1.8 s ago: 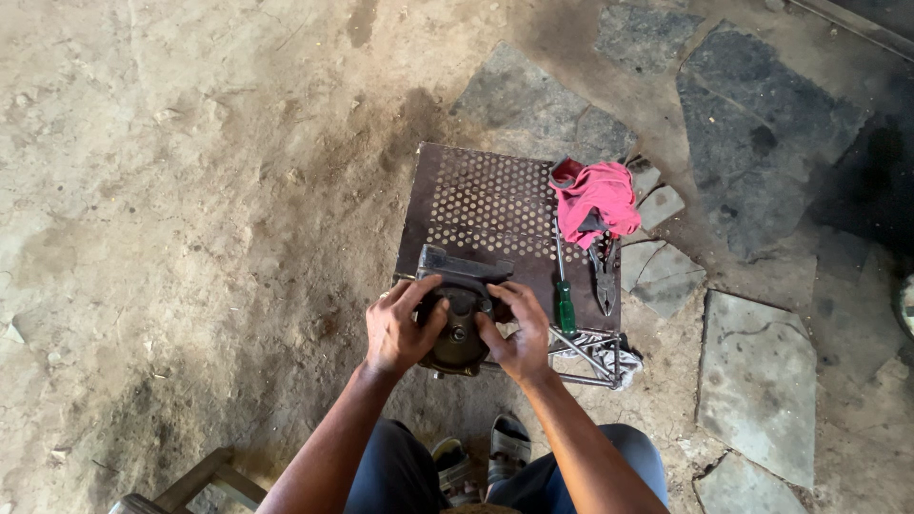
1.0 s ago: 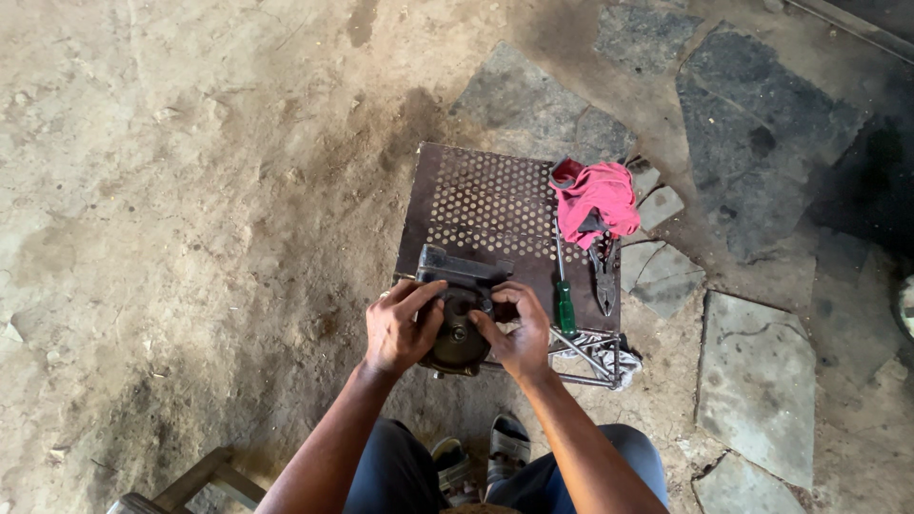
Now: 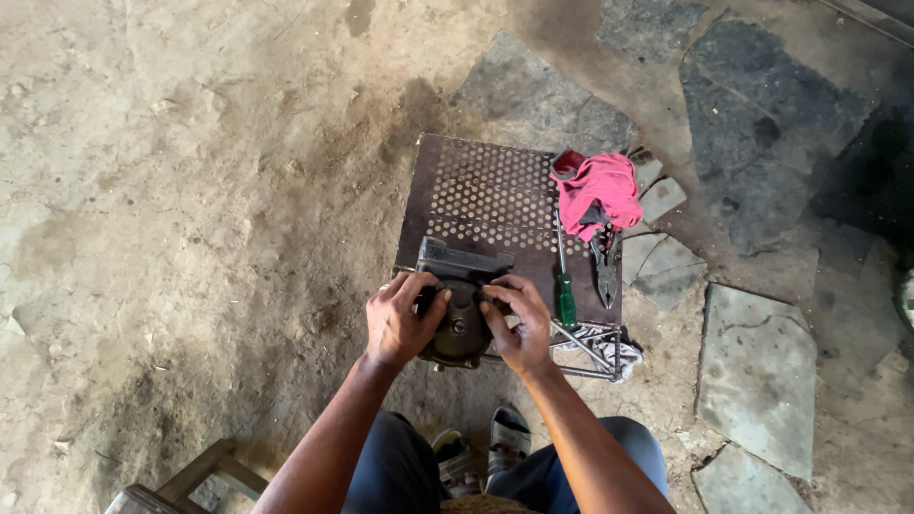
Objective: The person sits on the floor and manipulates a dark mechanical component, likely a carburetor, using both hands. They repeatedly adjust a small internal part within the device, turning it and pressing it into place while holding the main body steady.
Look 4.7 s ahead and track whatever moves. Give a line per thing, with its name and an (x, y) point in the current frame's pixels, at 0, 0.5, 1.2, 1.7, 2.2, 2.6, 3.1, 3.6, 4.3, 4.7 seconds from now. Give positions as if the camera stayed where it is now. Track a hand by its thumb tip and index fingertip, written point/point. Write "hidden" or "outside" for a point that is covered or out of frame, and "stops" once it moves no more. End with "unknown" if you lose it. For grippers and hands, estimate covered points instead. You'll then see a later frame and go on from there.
left hand: (445, 292)/(433, 280) (442, 293)/(434, 279) (445, 293)/(433, 281) (445, 293)/(432, 283) (444, 293)/(436, 278) (446, 298)/(432, 282) (456, 333)/(452, 296) (471, 319)/(445, 308) (470, 324)/(450, 309) (472, 328)/(466, 301)
right hand: (484, 303)/(486, 287) (486, 305)/(490, 290) (484, 305)/(486, 288) (486, 304)/(489, 290) (483, 305)/(487, 289) (478, 306)/(495, 290) (485, 316)/(493, 305) (463, 355)/(480, 325) (460, 355)/(476, 344) (462, 355)/(478, 344)

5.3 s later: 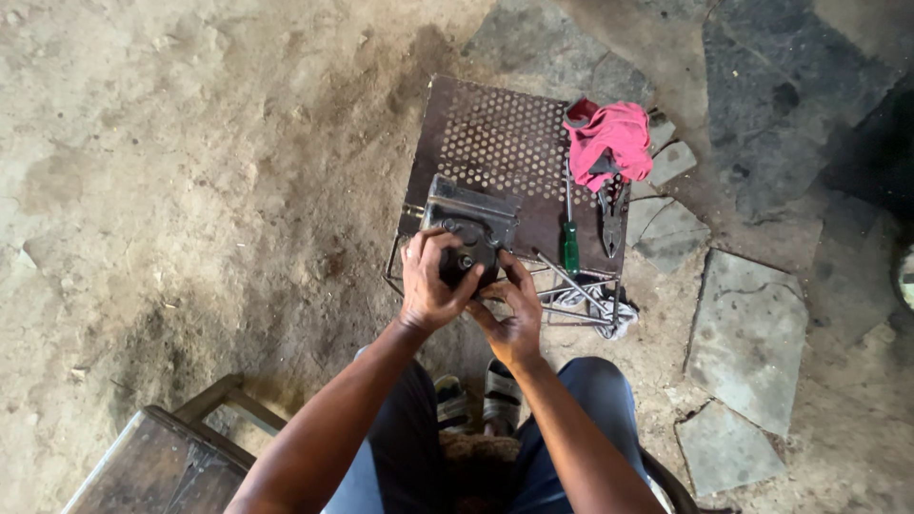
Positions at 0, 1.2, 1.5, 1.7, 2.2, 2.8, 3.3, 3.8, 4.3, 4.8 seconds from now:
left hand: (479, 270)/(459, 241) (455, 296)/(441, 270) (445, 284)/(423, 275) (444, 281)/(426, 287) (440, 293)/(419, 283) (443, 281)/(420, 307) (440, 281)/(422, 301) (432, 303)/(445, 285) (442, 302)/(427, 282) (443, 302)/(429, 282)

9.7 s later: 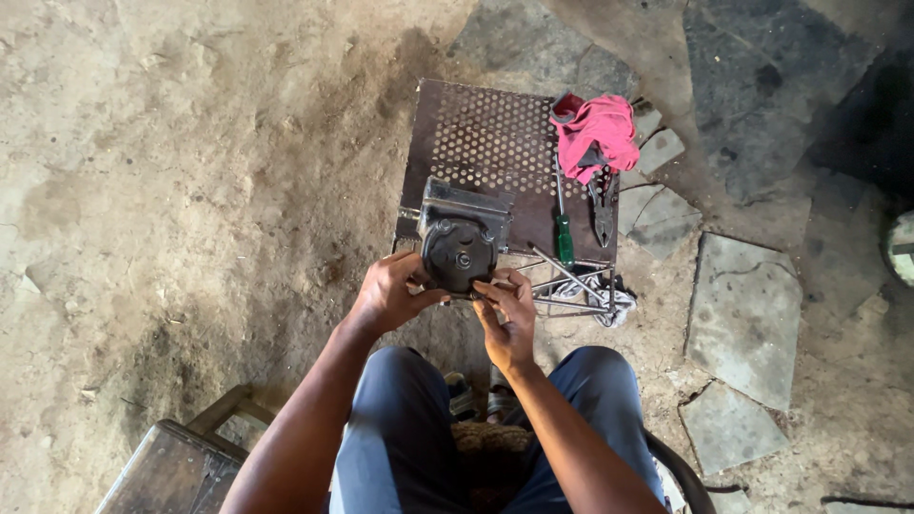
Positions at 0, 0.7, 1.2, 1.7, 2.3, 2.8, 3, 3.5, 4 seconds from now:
left hand: (443, 297)/(424, 279) (441, 298)/(427, 277) (453, 291)/(438, 240) (450, 286)/(456, 251) (443, 282)/(450, 271) (450, 281)/(443, 238) (450, 284)/(443, 239) stops
right hand: (473, 301)/(475, 287) (472, 296)/(487, 269) (455, 269)/(474, 250) (464, 270)/(478, 247) (460, 280)/(466, 241) (460, 274)/(473, 243) (454, 263)/(476, 247) (452, 270)/(472, 241) (451, 268)/(468, 251)

